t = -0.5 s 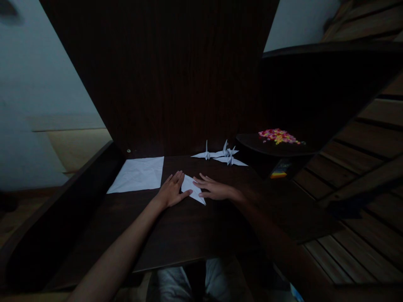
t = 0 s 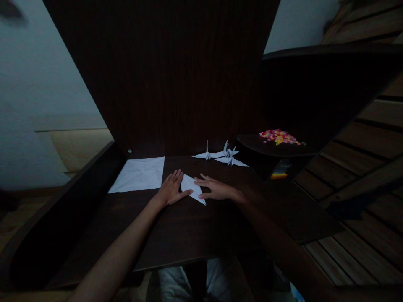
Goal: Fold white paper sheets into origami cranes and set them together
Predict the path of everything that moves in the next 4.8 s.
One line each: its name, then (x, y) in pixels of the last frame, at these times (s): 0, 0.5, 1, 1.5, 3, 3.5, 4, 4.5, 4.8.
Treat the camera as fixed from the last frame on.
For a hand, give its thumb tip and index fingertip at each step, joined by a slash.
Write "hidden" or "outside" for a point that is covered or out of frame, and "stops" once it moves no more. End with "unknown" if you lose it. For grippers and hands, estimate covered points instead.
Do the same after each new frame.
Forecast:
left hand: (192, 191)/(184, 174) (189, 186)/(180, 170) (188, 188)/(186, 178) (187, 190)/(187, 181) (185, 187)/(190, 178) (185, 189)/(193, 186) (186, 190)/(192, 190) (190, 199)/(194, 192) (191, 198)/(193, 195)
right hand: (198, 198)/(192, 182) (196, 205)/(190, 186) (193, 195)/(189, 182) (196, 189)/(195, 181) (196, 187)/(192, 181) (196, 188)/(193, 188) (199, 190)/(197, 191) (199, 195)/(196, 193) (197, 200)/(198, 195)

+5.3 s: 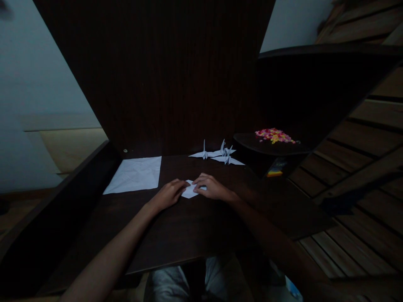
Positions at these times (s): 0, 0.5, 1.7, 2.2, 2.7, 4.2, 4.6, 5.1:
folded white origami paper: (190, 190) (190, 189) (190, 185) (183, 178) (188, 194) (191, 192) stops
left hand: (185, 190)/(191, 187) (187, 198)/(191, 192) (187, 195)/(191, 187) (183, 179)/(182, 178) (190, 191)/(189, 194) (187, 193)/(190, 191) (187, 190)/(189, 188) (186, 191)/(191, 188)
right hand: (194, 191)/(193, 190) (199, 194)/(191, 194) (197, 188)/(193, 187) (201, 176)/(202, 161) (191, 190)/(187, 184) (195, 186)/(189, 181) stops

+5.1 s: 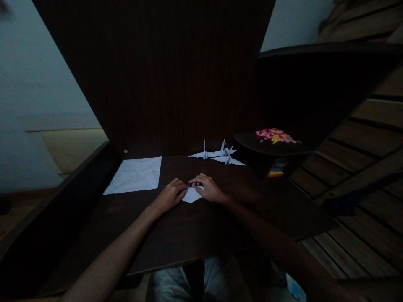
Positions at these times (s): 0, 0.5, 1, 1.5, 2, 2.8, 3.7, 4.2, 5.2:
left hand: (187, 191)/(191, 188) (189, 198)/(190, 195) (190, 200)/(195, 195) (190, 198)/(196, 195) (186, 195)/(195, 194) (187, 191)/(188, 179) (188, 189)/(187, 182) (187, 184)/(185, 178) (191, 187)/(188, 184)
right hand: (196, 188)/(188, 185) (194, 200)/(191, 193) (195, 203)/(193, 197) (194, 197)/(192, 196) (195, 196)/(192, 194) (192, 190)/(192, 182) (192, 188)/(189, 181) (193, 184)/(193, 175) (190, 185)/(192, 184)

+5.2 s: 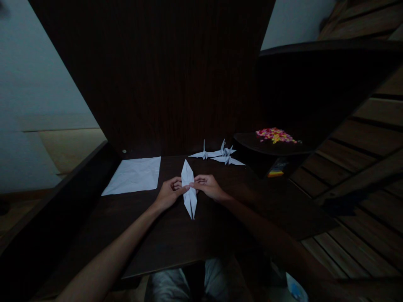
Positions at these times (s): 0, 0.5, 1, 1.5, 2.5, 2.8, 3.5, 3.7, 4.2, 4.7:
left hand: (191, 187)/(188, 185) (191, 187)/(188, 189) (189, 185)/(189, 189) (189, 184)/(190, 190) (189, 185)/(182, 184) (191, 187)/(185, 191) (190, 187)/(185, 192) (190, 188)/(186, 193) stops

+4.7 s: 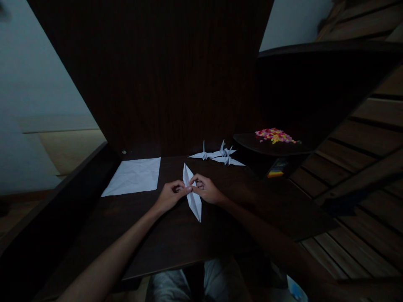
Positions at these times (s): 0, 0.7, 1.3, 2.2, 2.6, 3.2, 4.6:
folded white origami paper: (192, 193) (190, 187) (184, 188) (188, 192) (187, 193) (188, 192) (185, 199)
left hand: (192, 190)/(188, 193) (188, 186)/(186, 187) (187, 185)/(186, 182) (189, 189)/(191, 184) (191, 190)/(193, 184) (193, 189)/(194, 187) (195, 198)/(196, 194)
right hand: (189, 190)/(191, 186) (192, 184)/(194, 184) (191, 187)/(187, 183) (190, 190)/(191, 185) (194, 190)/(191, 191) (191, 184)/(196, 186) (194, 179)/(195, 184)

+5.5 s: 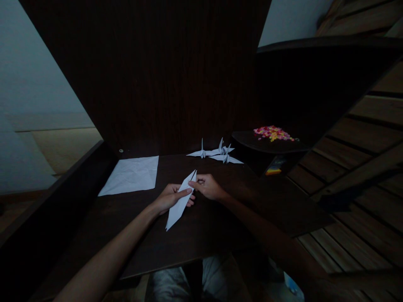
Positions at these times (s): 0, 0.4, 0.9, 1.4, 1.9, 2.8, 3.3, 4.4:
folded white origami paper: (182, 198) (181, 198) (183, 192) (184, 188) (184, 188) (187, 189) (187, 192) (189, 202)
left hand: (193, 190)/(194, 192) (194, 192)/(193, 193) (193, 191)/(193, 192) (187, 180)/(193, 183) (187, 180)/(191, 183) (189, 185)/(189, 184) (189, 185)/(191, 185) (196, 197)/(193, 198)
right hand: (189, 184)/(192, 188) (189, 184)/(194, 190) (192, 176)/(198, 184) (190, 179)/(194, 179) (189, 179)/(191, 182) (190, 179)/(196, 178) (190, 182)/(200, 176) (190, 180)/(195, 189)

